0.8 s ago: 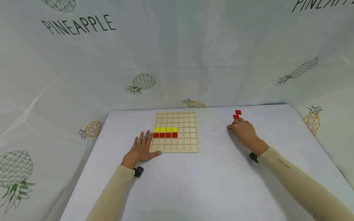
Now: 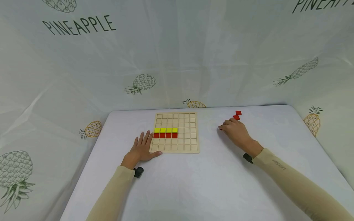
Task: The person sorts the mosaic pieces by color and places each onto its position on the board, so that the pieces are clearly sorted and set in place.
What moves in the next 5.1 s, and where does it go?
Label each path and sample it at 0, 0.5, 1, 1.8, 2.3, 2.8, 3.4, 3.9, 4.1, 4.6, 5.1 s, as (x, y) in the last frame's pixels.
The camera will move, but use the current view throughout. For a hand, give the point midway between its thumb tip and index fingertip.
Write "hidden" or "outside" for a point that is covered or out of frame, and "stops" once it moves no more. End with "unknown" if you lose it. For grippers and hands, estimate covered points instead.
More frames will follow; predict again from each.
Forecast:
red square mosaic tile: (221, 129) (211, 131) (197, 131) (182, 132) (179, 135) stops
right hand: (224, 130) (213, 132) (198, 133) (184, 133) (180, 137) (180, 139) (190, 139) (211, 135) (218, 131) (233, 125) (239, 122)

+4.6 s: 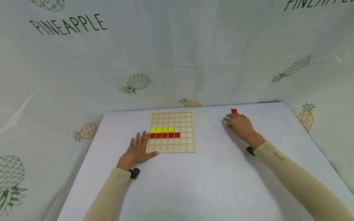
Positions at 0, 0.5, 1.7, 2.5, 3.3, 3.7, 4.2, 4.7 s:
red square mosaic tile: (232, 116) (231, 115) (230, 122) (207, 127) (183, 134) stops
right hand: (229, 123) (235, 120) (234, 124) (209, 129) (184, 137) (181, 137) (182, 138) (185, 138)

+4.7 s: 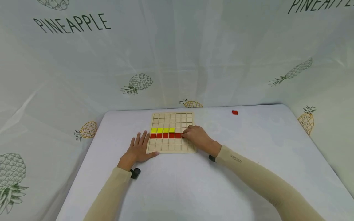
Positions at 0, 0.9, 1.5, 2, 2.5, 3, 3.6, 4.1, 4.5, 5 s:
red square mosaic tile: (235, 112) (235, 112) (235, 112) (235, 112) (235, 112) (236, 113) (234, 117) (220, 121) (206, 126) (194, 132)
right hand: (186, 139) (207, 131) (232, 122) (239, 119) (239, 116) (238, 117) (238, 118) (223, 122) (208, 127) (197, 133)

